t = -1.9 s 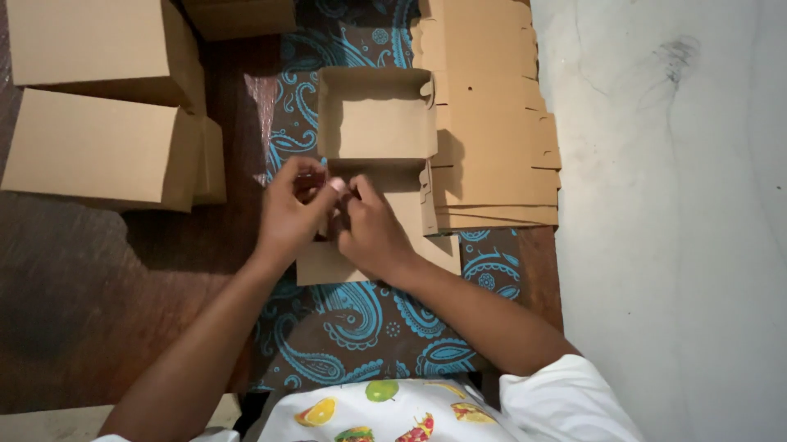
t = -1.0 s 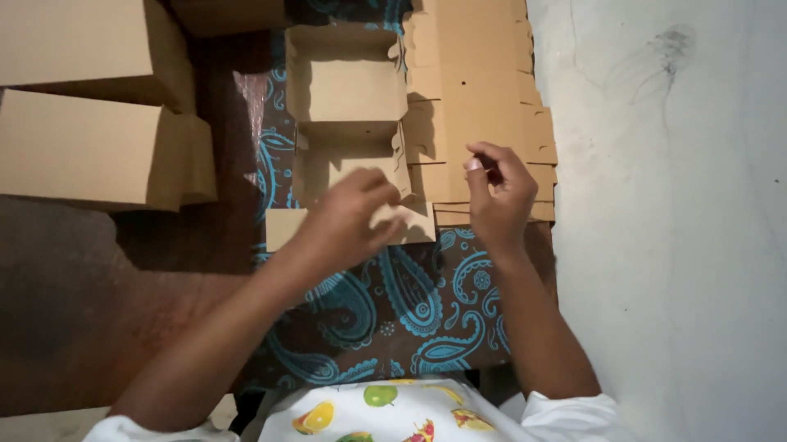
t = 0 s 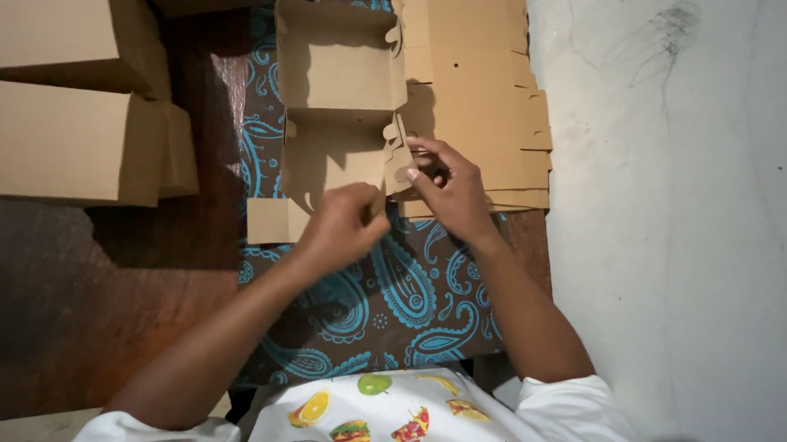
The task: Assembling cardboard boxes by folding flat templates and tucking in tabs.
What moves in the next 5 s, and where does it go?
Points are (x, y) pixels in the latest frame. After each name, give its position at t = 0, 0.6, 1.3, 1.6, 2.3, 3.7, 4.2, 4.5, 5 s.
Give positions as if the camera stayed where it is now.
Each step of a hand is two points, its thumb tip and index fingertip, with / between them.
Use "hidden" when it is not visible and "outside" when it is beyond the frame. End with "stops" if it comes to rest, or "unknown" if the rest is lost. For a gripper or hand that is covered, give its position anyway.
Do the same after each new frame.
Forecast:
brown cardboard box with scalloped lid: (341, 115) (347, 101) (344, 102) (345, 101) (344, 102) (336, 100) (329, 105) (331, 111) (341, 104)
left hand: (383, 219)/(369, 222) (399, 166)/(396, 151) (389, 179)/(403, 156) (400, 182)/(395, 168) (390, 190)/(399, 159) (301, 169)/(277, 165) (300, 184)/(292, 185) (282, 174)/(281, 176) (300, 172)/(299, 179)
right hand: (409, 171)/(409, 140) (409, 166)/(404, 147) (402, 169)/(407, 151) (405, 168)/(419, 153) (409, 170)/(418, 149) (403, 178)/(395, 178) (308, 224)/(306, 207) (300, 228)/(309, 224) (304, 198)/(314, 175)

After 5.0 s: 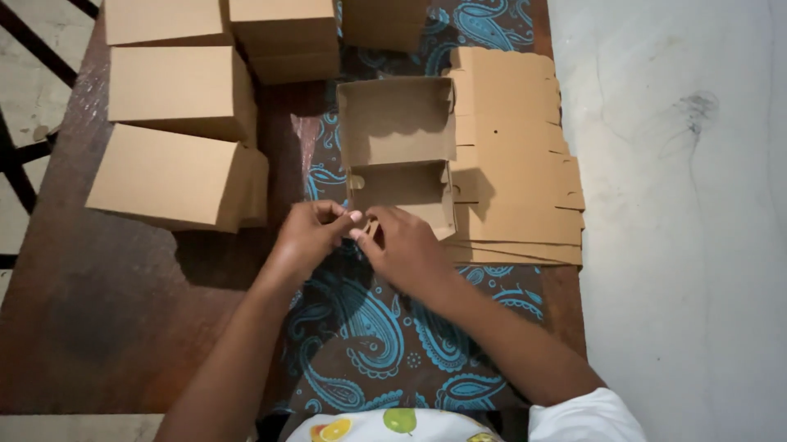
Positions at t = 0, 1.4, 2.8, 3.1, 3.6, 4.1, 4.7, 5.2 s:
brown cardboard box with scalloped lid: (397, 160) (400, 155) (403, 157) (406, 156) stops
left hand: (354, 214)/(352, 220) (359, 214)/(357, 215) (367, 222)/(363, 226) (367, 229)/(358, 230) (367, 223)/(363, 227) (368, 229)/(362, 231) (356, 220)/(350, 216) (355, 216)/(356, 215)
right hand: (359, 237)/(368, 217) (373, 232)/(371, 216) (378, 227)/(365, 213) (376, 228)/(371, 211) (379, 226)/(375, 212) (377, 224)/(373, 211) (377, 218)/(376, 207) (378, 218)/(380, 198)

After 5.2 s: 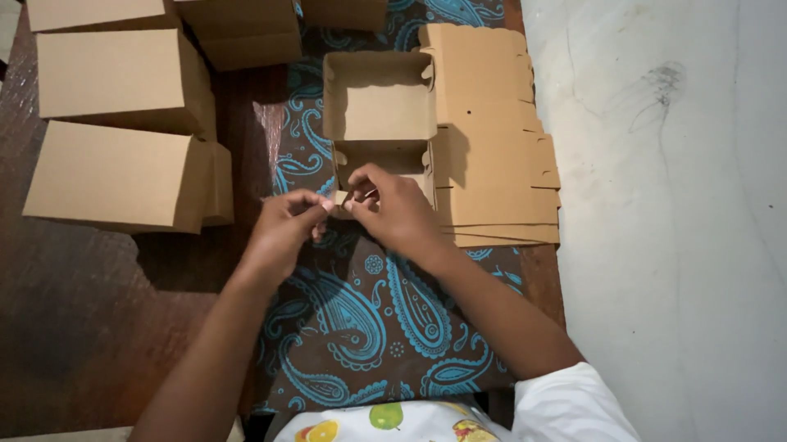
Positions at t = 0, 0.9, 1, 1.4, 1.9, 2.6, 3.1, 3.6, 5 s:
brown cardboard box with scalloped lid: (381, 138) (391, 143) (391, 141) (389, 142) (380, 149) (383, 157) (362, 164) (376, 173) (366, 141)
left hand: (329, 207)/(329, 206) (339, 213)/(340, 211) (339, 213)/(339, 210) (338, 214)/(336, 213) (334, 219)/(324, 226) (327, 205)/(317, 219) (322, 186)/(308, 189) (329, 193)/(317, 173) (331, 195)/(322, 162)
right hand: (352, 208)/(352, 187) (347, 222)/(346, 202) (348, 222)/(347, 202) (344, 214)/(343, 203) (351, 220)/(353, 198) (437, 130)/(441, 97) (414, 159)/(409, 115) (423, 177)/(430, 142) (425, 168)/(425, 118)

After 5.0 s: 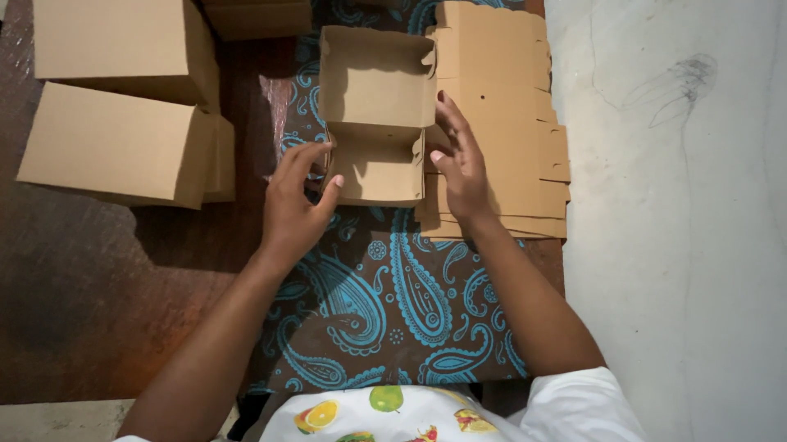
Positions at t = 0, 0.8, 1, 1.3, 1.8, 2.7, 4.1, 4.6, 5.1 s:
brown cardboard box with scalloped lid: (378, 123) (383, 150) (385, 162) (374, 159) (373, 157) stops
left hand: (338, 178)/(330, 143) (350, 187)/(327, 165) (341, 203)/(322, 169) (340, 193)/(322, 167) (340, 190)/(324, 169) (321, 183)/(317, 140) (326, 174)/(326, 127) (333, 178)/(318, 127) (331, 178)/(302, 120)
right hand: (437, 155)/(440, 102) (441, 152)/(447, 110) (445, 154)/(433, 125) (432, 160)/(423, 143) (418, 179)/(413, 147) (416, 195)/(410, 162) (407, 202)/(397, 168) (402, 208)/(412, 167) (409, 209)/(415, 156)

